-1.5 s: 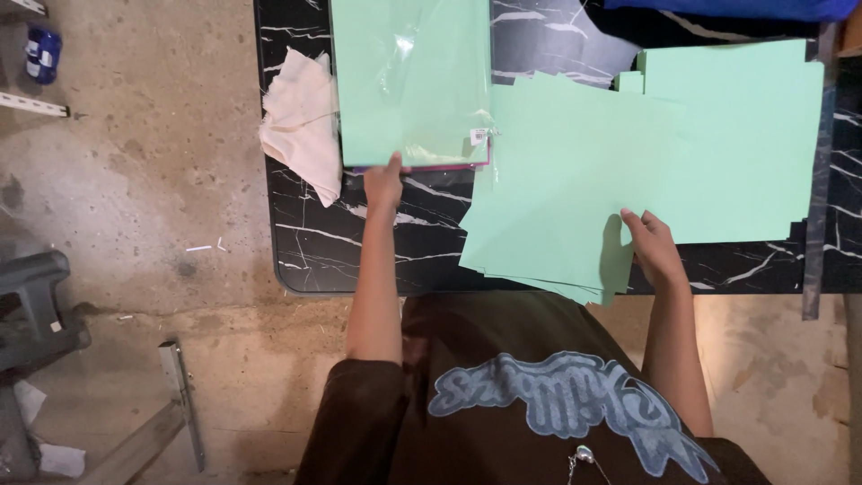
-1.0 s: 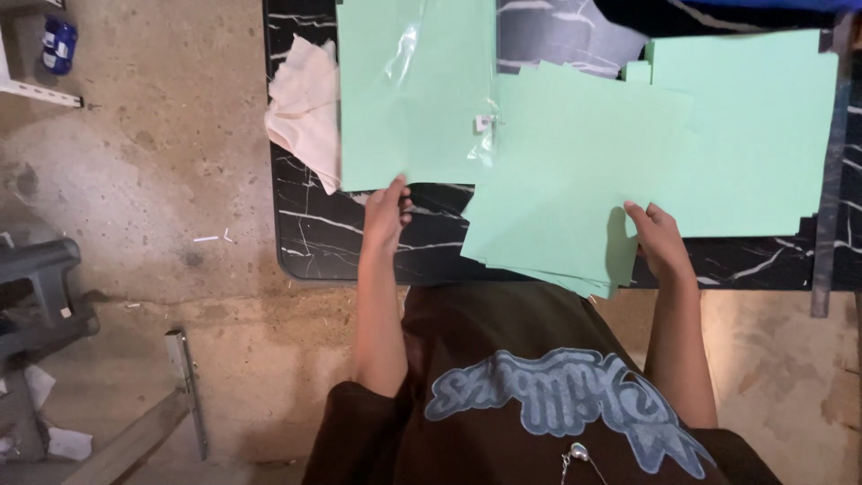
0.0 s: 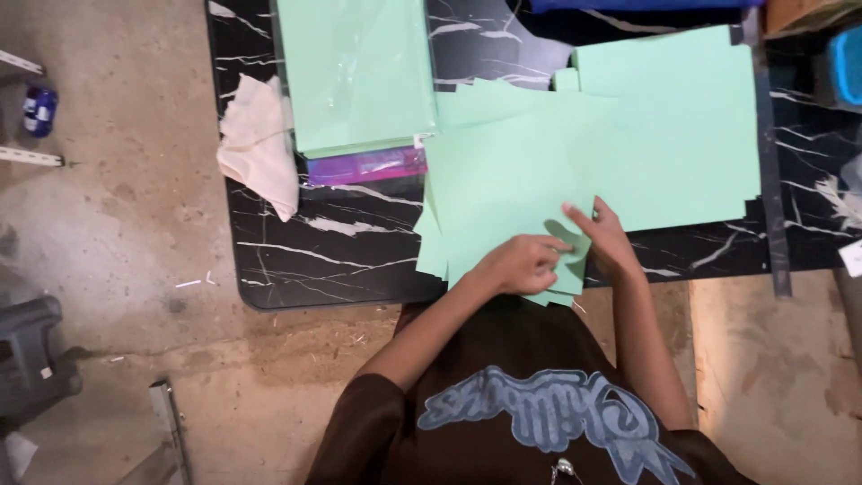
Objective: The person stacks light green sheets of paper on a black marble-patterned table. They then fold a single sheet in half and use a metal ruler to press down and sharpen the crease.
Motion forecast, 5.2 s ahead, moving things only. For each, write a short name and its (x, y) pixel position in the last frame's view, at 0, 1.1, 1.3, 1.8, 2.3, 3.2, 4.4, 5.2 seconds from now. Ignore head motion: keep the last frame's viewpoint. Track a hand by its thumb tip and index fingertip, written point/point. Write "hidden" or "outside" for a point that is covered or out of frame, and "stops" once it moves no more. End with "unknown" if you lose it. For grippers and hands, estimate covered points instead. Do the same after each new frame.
stack of light green paper: (519, 189) (531, 181) (532, 180) (533, 180) (554, 177) (528, 183) stops
light green paper sheet: (357, 67) (352, 57) (352, 64) (353, 109) (438, 154) hidden hidden hidden
light green paper sheet: hidden hidden hidden hidden (346, 53) (350, 79) (351, 91) (312, 215)
left hand: (544, 273)/(526, 272) (331, 149)/(326, 159) (327, 159)/(334, 167) (329, 200)/(337, 202) (533, 199)/(524, 187) (326, 140)/(338, 168) (334, 152)/(340, 169) (218, 236)/(237, 253)
right hand: (565, 206)/(570, 204) (582, 201)/(589, 208) (585, 200)/(587, 204) (583, 199)/(588, 206) (580, 197)/(586, 205) (572, 200)/(588, 213) (577, 201)/(598, 220) (581, 200)/(588, 210)

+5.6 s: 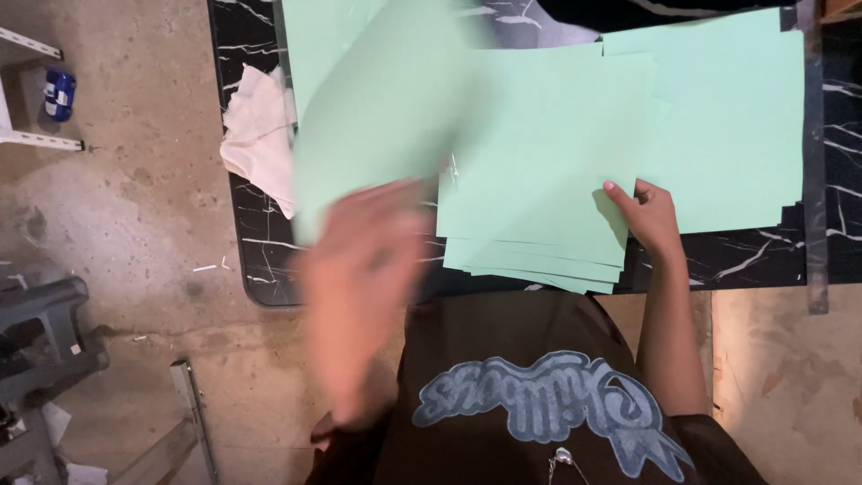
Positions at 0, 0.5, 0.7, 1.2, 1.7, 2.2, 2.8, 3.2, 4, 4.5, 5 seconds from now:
light green paper sheet: (384, 115) (542, 161) (548, 157) hidden hidden hidden hidden hidden hidden hidden hidden
light green paper sheet: hidden (364, 49) (364, 49) (365, 45) (364, 77) (239, 224) (516, 127) (542, 161) hidden hidden hidden
light green paper sheet: hidden hidden hidden hidden hidden (360, 51) (360, 51) (360, 51) (361, 50) (362, 55) (355, 117)
left hand: (421, 219)/(425, 193) (551, 234)/(562, 216) (506, 215)/(504, 187) (334, 122)/(358, 152) (336, 166)/(352, 176) (150, 234)/(180, 249) (543, 184)/(556, 169) (563, 229)/(574, 218) (331, 120)/(338, 149) (331, 135)/(342, 150) (318, 207)/(323, 206)
right hand: (606, 186)/(613, 202) (611, 176)/(613, 191) (602, 189)/(611, 193) (601, 183)/(634, 208) (606, 179)/(615, 200) (603, 190)/(613, 194) (613, 186)/(613, 188) (619, 173)/(628, 201) (601, 191)/(618, 198) stops

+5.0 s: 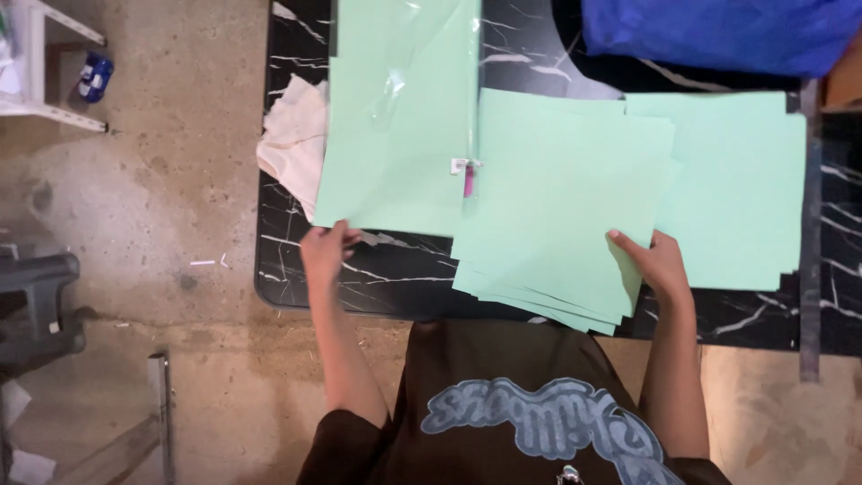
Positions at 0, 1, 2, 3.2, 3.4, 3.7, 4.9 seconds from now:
light green paper sheet: (396, 141) (551, 173) hidden hidden hidden hidden hidden
light green paper sheet: hidden (405, 75) (405, 75) (367, 191) (248, 235) (432, 118) hidden
left hand: (341, 220)/(345, 220) (582, 243)/(591, 229) (375, 139)/(363, 145) (268, 223)/(274, 216) (187, 239)/(195, 221) (494, 237)/(494, 214) (449, 233)/(434, 209)

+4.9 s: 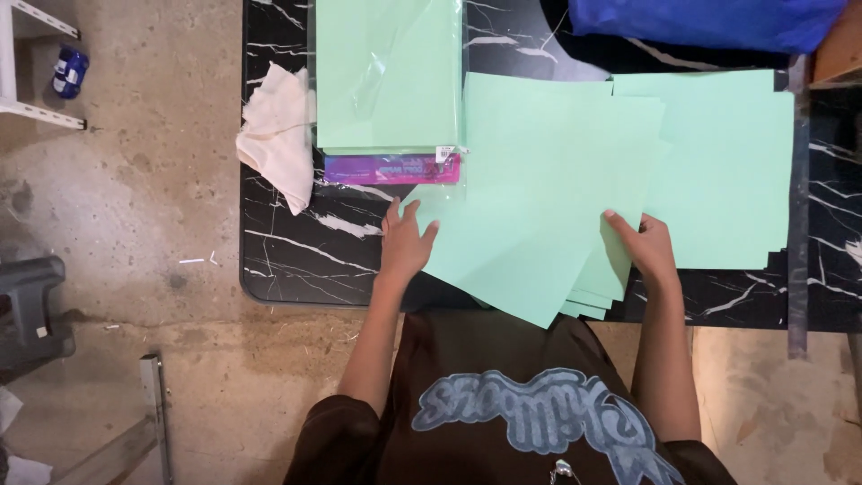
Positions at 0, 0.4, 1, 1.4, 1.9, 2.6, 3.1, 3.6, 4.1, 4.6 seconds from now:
stack of light green paper: (539, 198) (543, 198) (550, 198) (600, 167) (654, 109) (582, 171) (577, 180) (555, 181) (588, 137) (586, 138)
left hand: (438, 223)/(422, 200) (451, 228)/(415, 202) (486, 235)/(454, 216) (497, 203)/(471, 192) (506, 135)/(497, 108) (488, 181)/(471, 145) (486, 191)/(470, 137) (471, 173)/(437, 149) (481, 171)/(479, 152) (489, 153)/(474, 140)
right hand: (609, 213)/(610, 228) (609, 212)/(610, 232) (578, 230)/(587, 228) (639, 225)/(641, 214) (649, 202)/(676, 180) (632, 205)/(657, 152) (663, 222)/(683, 138) (614, 188)/(647, 138) (629, 139)/(629, 140) (690, 148)/(655, 107)

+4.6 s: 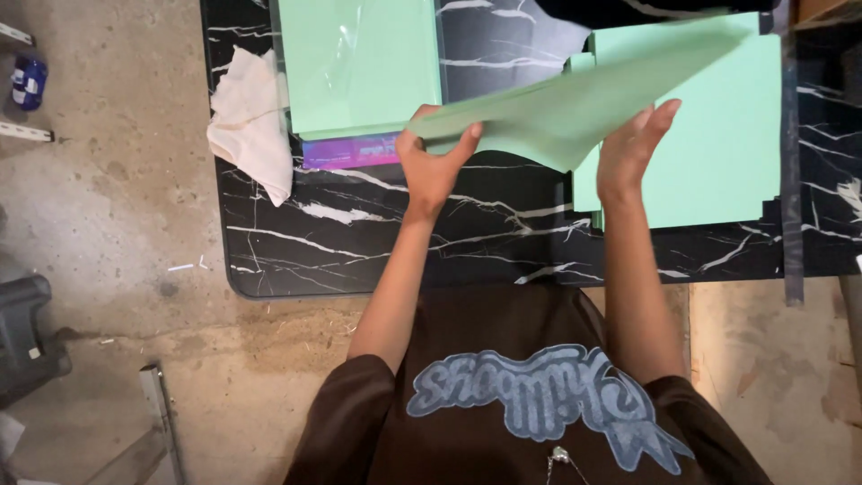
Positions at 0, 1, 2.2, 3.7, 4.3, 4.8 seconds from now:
stack of light green paper: (572, 108) (530, 98) (520, 123) (544, 116) (548, 122) (544, 127)
left hand: (475, 129)/(458, 116) (421, 159)/(405, 135) (387, 115)/(377, 111) (421, 93)/(443, 68) (414, 98)/(452, 82) (397, 105)/(451, 85)
right hand: (679, 111)/(642, 73) (635, 134)/(589, 109) (613, 101)/(637, 87) (697, 94)/(661, 101) (702, 96)/(665, 96) (705, 94)/(657, 91)

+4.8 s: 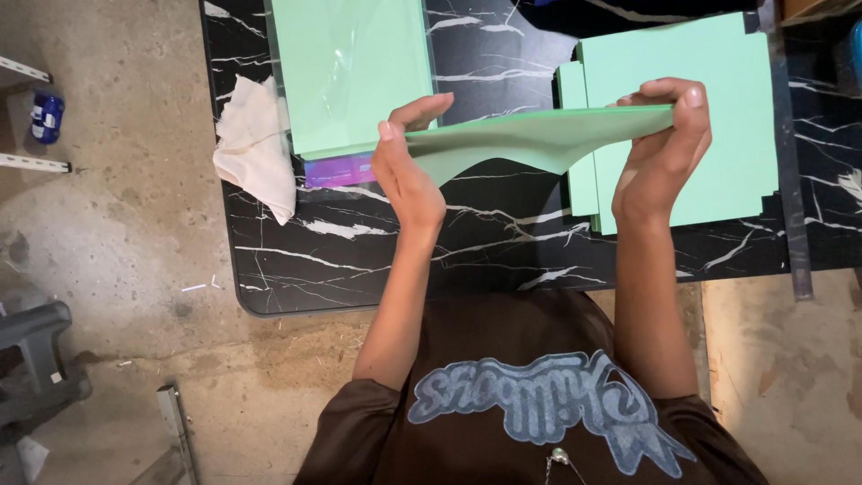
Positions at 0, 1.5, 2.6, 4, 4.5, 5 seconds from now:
stack of light green paper: (532, 139) (538, 102) (498, 178) (485, 186) stops
left hand: (383, 126)/(438, 101) (465, 126)/(462, 126) (460, 247)/(453, 251) (421, 163)/(415, 159) (427, 148)/(412, 145) (415, 153)/(415, 140)
right hand: (694, 97)/(647, 94) (574, 114)/(580, 106) (540, 239)/(543, 234) (522, 186)/(528, 144) (467, 151)/(464, 141) (463, 133)/(464, 125)

